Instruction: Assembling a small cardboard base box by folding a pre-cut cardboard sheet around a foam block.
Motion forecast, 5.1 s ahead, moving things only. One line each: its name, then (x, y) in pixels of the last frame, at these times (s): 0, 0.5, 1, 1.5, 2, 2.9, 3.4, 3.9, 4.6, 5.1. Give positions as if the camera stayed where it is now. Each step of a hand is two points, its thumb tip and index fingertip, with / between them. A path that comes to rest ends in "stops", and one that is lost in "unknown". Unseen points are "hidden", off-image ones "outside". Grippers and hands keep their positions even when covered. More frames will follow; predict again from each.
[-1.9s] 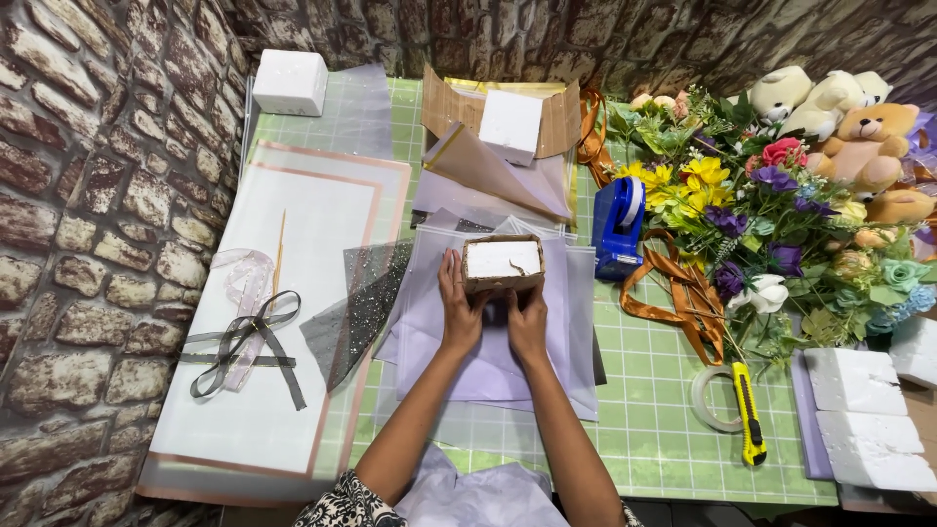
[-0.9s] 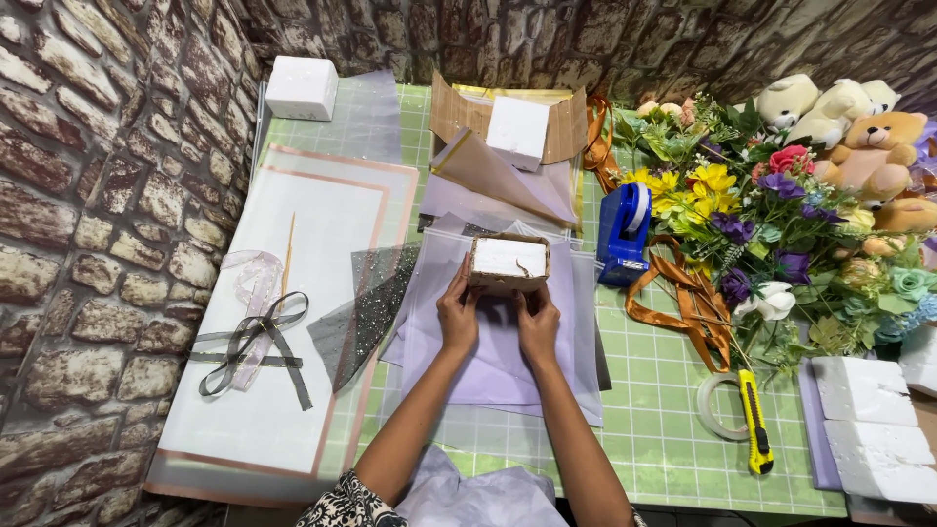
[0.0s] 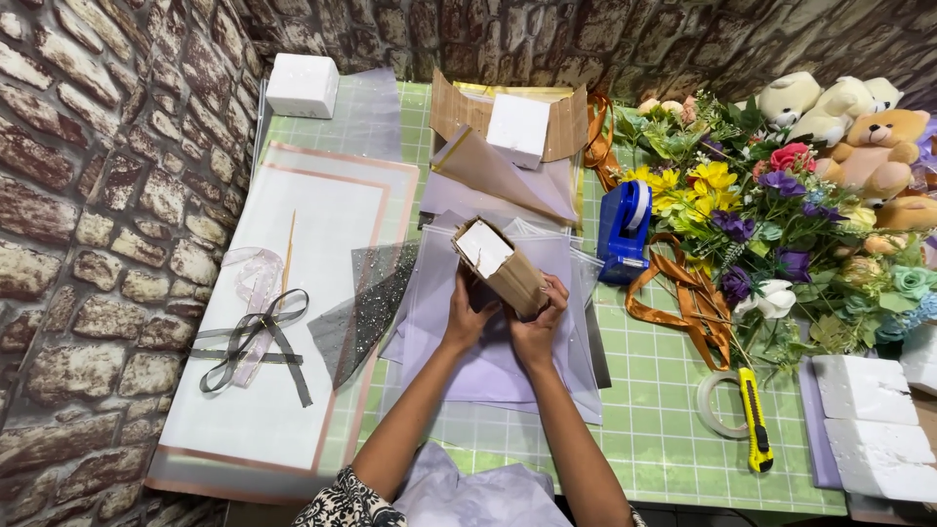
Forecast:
brown cardboard sheet: (511, 277) (506, 282) (507, 266) (496, 261) (497, 261) (501, 253) (507, 264) (506, 266) (510, 259) (496, 258)
white foam block: (483, 249) (483, 260) hidden hidden hidden hidden (517, 229) (515, 233) hidden hidden
left hand: (504, 300)/(472, 260) (507, 312)/(460, 255) (476, 288)/(466, 249) (453, 285)/(458, 248) (452, 279)/(458, 247) (458, 280)/(463, 249) (484, 286)/(469, 254) (476, 284)/(463, 253) (470, 283)/(466, 251) (494, 298)/(444, 257)
right hand: (501, 299)/(543, 291) (499, 304)/(543, 286) (548, 289)/(547, 265) (536, 291)/(530, 260) (536, 290)/(525, 265) (529, 288)/(539, 259) (526, 290)/(552, 262) (517, 292)/(543, 262) (530, 289)/(548, 263) (535, 289)/(531, 274)

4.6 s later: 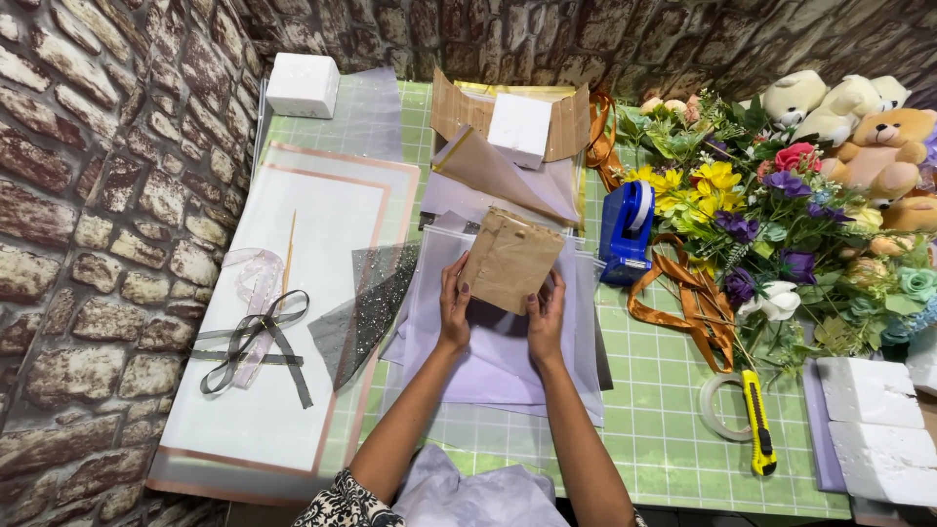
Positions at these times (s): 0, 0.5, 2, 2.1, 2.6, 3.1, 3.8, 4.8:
brown cardboard sheet: (511, 261) (497, 259) (496, 283) (497, 282) (494, 277) (496, 278) (495, 276) (468, 276)
left hand: (471, 284)/(467, 252) (495, 299)/(445, 258) (457, 281)/(461, 275) (459, 281)/(462, 275) (477, 286)/(470, 277) (482, 291)/(469, 283) (471, 288)/(471, 284) (442, 278)/(430, 243)
right hand: (532, 290)/(550, 264) (536, 290)/(533, 275) (518, 300)/(533, 273) (519, 301)/(533, 273) (517, 287)/(537, 260) (505, 282)/(522, 275) (480, 314)/(492, 295) (486, 329)/(492, 329)

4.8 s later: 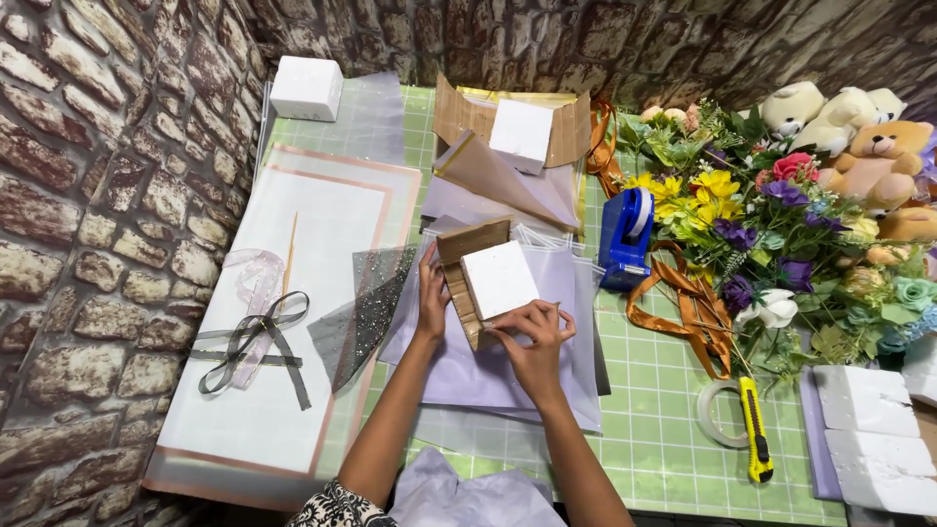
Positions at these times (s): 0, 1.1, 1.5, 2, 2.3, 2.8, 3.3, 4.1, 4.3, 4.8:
brown cardboard sheet: (468, 278) (502, 335) (501, 332) (486, 329) (487, 326) stops
white foam block: (499, 280) (508, 285) (491, 298) (499, 313) (500, 313) (500, 312) (496, 313) (496, 299) stops
left hand: (442, 280)/(431, 245) (520, 318)/(514, 258) (483, 307)/(473, 266) (484, 321)/(483, 275) (486, 314)/(475, 271) (483, 315)/(476, 274) (476, 313)/(483, 292) (467, 310)/(482, 309) (446, 320)/(475, 308) (483, 357)/(476, 309)
right hand: (485, 331)/(491, 331) (501, 383)/(496, 382) (525, 362)/(540, 328) (528, 370)/(511, 367) (518, 368)/(509, 363) (507, 363)/(517, 361) (511, 362)/(511, 318) (520, 336)/(517, 332) (517, 336)/(519, 339) (515, 336)/(513, 318)

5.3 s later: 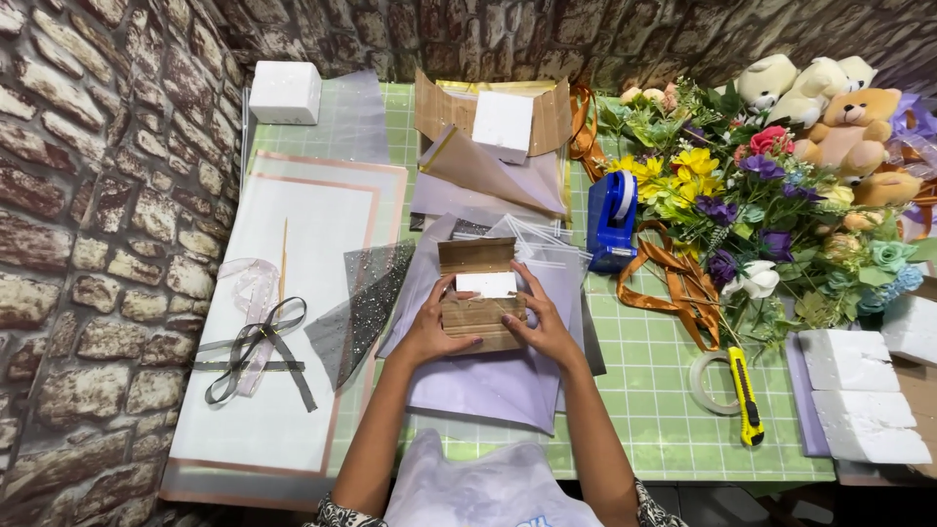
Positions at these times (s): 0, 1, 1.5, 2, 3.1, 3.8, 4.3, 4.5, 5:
brown cardboard sheet: (480, 312) (482, 304) (482, 303) (484, 301) (476, 288) (480, 305) (484, 301) stops
white foam block: (486, 285) (485, 278) (475, 278) (476, 279) hidden (464, 279) (481, 277) stops
right hand: (498, 318)/(493, 298) (502, 296)/(508, 294) (498, 280)/(520, 286) (498, 272)/(505, 261) (455, 288)/(451, 279) (464, 247)/(472, 245) (490, 253)/(488, 241) (500, 265)/(503, 246) (483, 321)/(520, 273)

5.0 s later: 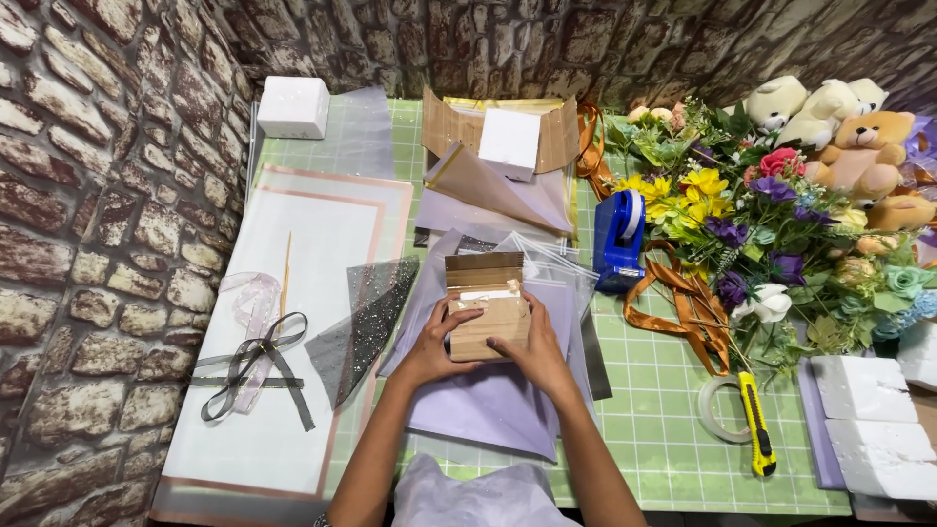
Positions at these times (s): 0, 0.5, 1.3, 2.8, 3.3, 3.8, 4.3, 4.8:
white foam block: (486, 296) (495, 294) (493, 284) (502, 302) (506, 309) (493, 302) hidden hidden
left hand: (480, 372)/(479, 316) (484, 356)/(475, 294) (479, 357)/(494, 273) (468, 369)/(510, 301) (464, 373)/(509, 304) (496, 386)/(502, 300) (491, 349)/(494, 313) (482, 342)/(492, 320)
right hand: (490, 343)/(528, 294) (488, 339)/(522, 303) (494, 362)/(525, 301) (509, 299)/(503, 298) (511, 284)/(509, 287) (507, 288)/(509, 297) (500, 293)/(500, 296) (506, 312)/(494, 296)

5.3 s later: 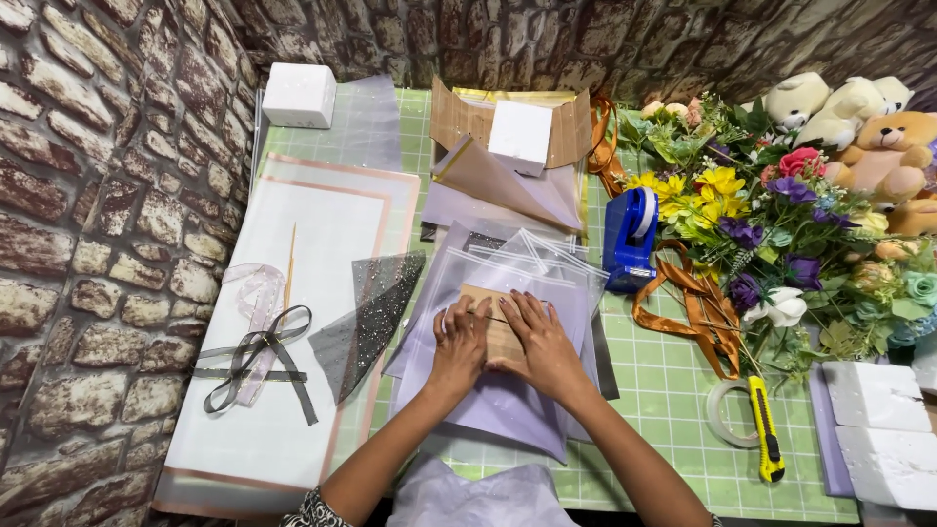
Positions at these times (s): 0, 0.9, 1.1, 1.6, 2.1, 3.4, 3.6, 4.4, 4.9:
brown cardboard sheet: (495, 328) (511, 304) stops
left hand: (480, 348)/(489, 301) (517, 344)/(515, 284) (515, 343)/(520, 289) stops
right hand: (490, 362)/(500, 301) (524, 350)/(517, 283) (517, 353)/(521, 303) (646, 246)/(632, 252) (651, 243)/(636, 251) (558, 295)/(556, 283) (548, 290)/(566, 264) (540, 286)/(552, 266) (535, 293)/(562, 283)

